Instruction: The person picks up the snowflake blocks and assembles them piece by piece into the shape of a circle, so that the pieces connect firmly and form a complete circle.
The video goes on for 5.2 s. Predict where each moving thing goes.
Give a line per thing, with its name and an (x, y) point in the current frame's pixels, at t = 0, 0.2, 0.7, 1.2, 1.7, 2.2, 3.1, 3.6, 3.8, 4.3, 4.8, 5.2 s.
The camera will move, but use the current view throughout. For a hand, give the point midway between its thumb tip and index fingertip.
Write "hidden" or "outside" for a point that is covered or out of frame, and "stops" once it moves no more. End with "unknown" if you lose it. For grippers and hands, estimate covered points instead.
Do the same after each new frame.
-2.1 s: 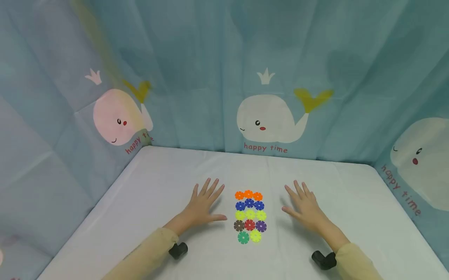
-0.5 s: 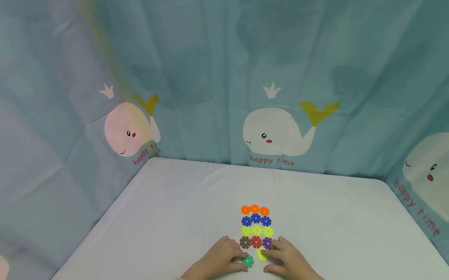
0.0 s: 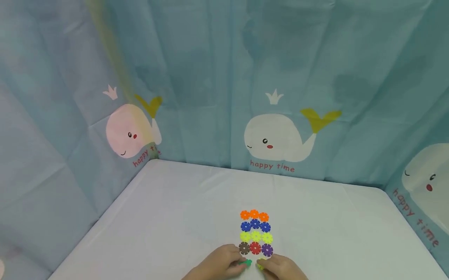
green snowflake block: (248, 263) (245, 258) (245, 250) (243, 252) (243, 254) (241, 251) (233, 249) (231, 247) (231, 246) (232, 247) (233, 251) (233, 252)
yellow snowflake block: (260, 267) (260, 262) (259, 245) (252, 253) (250, 254) (248, 253) (239, 244) (238, 240) (238, 241) (239, 241) (239, 246) (239, 246)
brown snowflake block: (244, 248) (244, 248) (244, 248) (244, 248) (244, 248) (244, 248) (244, 248) (244, 248) (244, 249) (249, 239) (247, 242) (245, 243)
left hand: (242, 268) (237, 267) (239, 255) (239, 257) (239, 259) (240, 256) (231, 244) (230, 242) (230, 241) (231, 242) (232, 247) (232, 248)
right hand: (255, 272) (254, 266) (256, 244) (251, 252) (249, 254) (247, 252) (237, 256) (238, 251) (237, 252) (248, 241) (245, 244) (243, 244)

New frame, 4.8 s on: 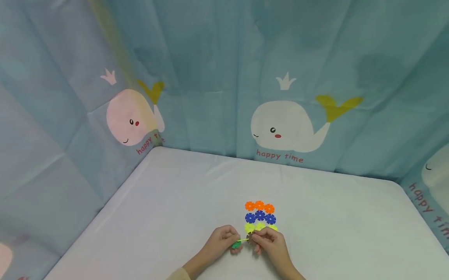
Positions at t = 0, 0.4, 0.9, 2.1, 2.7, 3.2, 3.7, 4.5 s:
green snowflake block: (236, 245) (236, 246) (231, 250) (230, 246) (231, 247) (230, 247) (229, 246) (230, 254)
yellow snowflake block: (243, 240) (244, 240) (236, 240) (234, 236) (236, 235) (235, 236) (234, 235) (235, 242)
brown snowflake block: (251, 236) (249, 237) (242, 231) (238, 229) (239, 229) (239, 229) (238, 229) (239, 234)
right hand: (249, 238) (247, 238) (239, 230) (245, 230) (245, 232) (245, 231) (246, 232) (241, 235)

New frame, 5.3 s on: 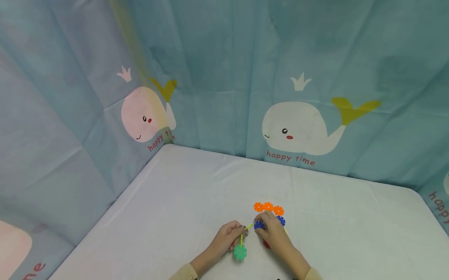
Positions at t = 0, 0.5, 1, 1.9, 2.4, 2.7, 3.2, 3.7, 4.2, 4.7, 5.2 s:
green snowflake block: (240, 253) (236, 253) (236, 253) (236, 255) (239, 251) (237, 255) (238, 264) (240, 264) (240, 263) (240, 265) (239, 267)
yellow snowflake block: (241, 240) (240, 241) (240, 241) (240, 243) (242, 239) (238, 242) (237, 252) stops
brown snowflake block: (243, 231) (243, 233) (243, 233) (244, 234) (244, 231) (240, 234) (236, 243) (237, 242) (237, 242) (237, 243) (237, 246)
yellow snowflake block: (250, 226) (250, 230) (250, 229) (251, 232) (249, 227) (246, 229) (241, 235) (241, 234) (241, 233) (241, 234) (242, 236)
blue snowflake block: (260, 226) (260, 227) (258, 230) (257, 230) (256, 223) (253, 225) (246, 228) (246, 227) (245, 226) (246, 227) (247, 229)
orange snowflake block: (259, 207) (259, 207) (259, 207) (259, 207) (259, 207) (259, 207) (259, 207) (258, 206) (256, 225) stops
right hand: (251, 228) (255, 226) (254, 230) (252, 228) (253, 222) (251, 225) (246, 224) (253, 207) (252, 226) (254, 228) (254, 231)

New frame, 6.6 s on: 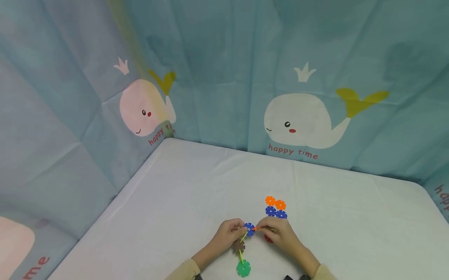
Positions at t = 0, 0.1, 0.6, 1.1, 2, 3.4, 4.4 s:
green snowflake block: (243, 268) (243, 267) (247, 271) (247, 271) (247, 272) (248, 279) (251, 278)
yellow snowflake block: (241, 257) (241, 255) (243, 260) (242, 260) (242, 260) (242, 270) (244, 270)
brown snowflake block: (239, 247) (239, 245) (240, 250) (239, 249) (239, 249) (237, 260) (238, 262)
yellow snowflake block: (244, 236) (244, 236) (243, 240) (244, 239) (244, 239) (238, 249) (238, 251)
blue snowflake block: (249, 229) (249, 228) (248, 232) (248, 231) (248, 232) (239, 240) (239, 241)
orange snowflake block: (257, 229) (256, 227) (255, 227) (255, 227) (255, 227) (245, 232) (245, 231)
red snowflake block: (268, 239) (268, 239) (268, 239) (270, 235) (265, 224) (252, 226) (250, 226)
yellow snowflake block: (271, 227) (271, 227) (271, 227) hidden hidden (269, 222) (258, 226)
right hand: (254, 232) (254, 231) (261, 232) (263, 238) (262, 225) (260, 226) (256, 229)

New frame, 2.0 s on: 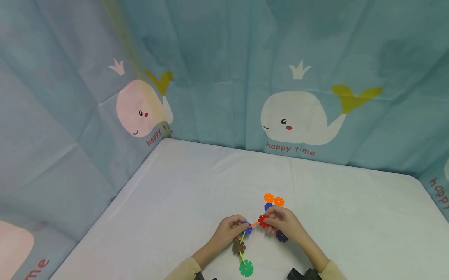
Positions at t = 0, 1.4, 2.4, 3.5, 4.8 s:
green snowflake block: (246, 268) (248, 275) (250, 274) (258, 272) (259, 272)
yellow snowflake block: (242, 257) (242, 266) (243, 266) (250, 267) (251, 268)
brown snowflake block: (239, 247) (236, 257) (237, 259) (242, 260) (242, 261)
yellow snowflake block: (243, 236) (238, 246) (237, 249) stops
blue snowflake block: (247, 229) (238, 237) (238, 239) stops
orange snowflake block: (254, 224) (244, 229) stops
red snowflake block: (264, 221) (251, 223) (249, 223) stops
yellow snowflake block: hidden (267, 219) (257, 223) stops
blue snowflake block: (269, 206) (269, 206) (269, 206) (269, 208) (262, 218)

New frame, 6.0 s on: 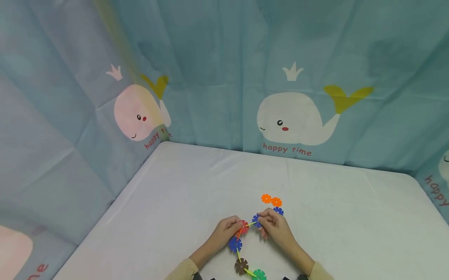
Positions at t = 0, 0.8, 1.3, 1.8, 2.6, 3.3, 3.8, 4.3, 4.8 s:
green snowflake block: (259, 275) (268, 277) stops
yellow snowflake block: (250, 272) (257, 275) (261, 276) (259, 276) hidden hidden hidden hidden hidden
brown snowflake block: (241, 266) (248, 275) (251, 272) (250, 273) stops
yellow snowflake block: (238, 255) (241, 269) (244, 265) (243, 265) (242, 269) stops
blue snowflake block: (235, 244) (236, 260) (238, 256) (237, 256) (235, 261) stops
orange snowflake block: (239, 234) (235, 250) (238, 246) (237, 246) (236, 251) stops
red snowflake block: (243, 227) (236, 241) (238, 238) (237, 238) (236, 241) stops
yellow snowflake block: (250, 225) (242, 231) (243, 228) (243, 228) (242, 232) stops
blue snowflake block: (257, 222) (248, 225) (248, 221) (248, 222) (247, 225) stops
orange snowflake block: (267, 198) (266, 198) (262, 211) (259, 221) (256, 226) stops
purple snowflake block: (278, 236) (278, 236) (278, 236) (278, 236) (277, 236) (277, 235) (271, 227) (265, 226) (264, 228)
right hand: (253, 220) (262, 202) (259, 213) (256, 224) (252, 230) (272, 241) (265, 231) (262, 227) (259, 230)

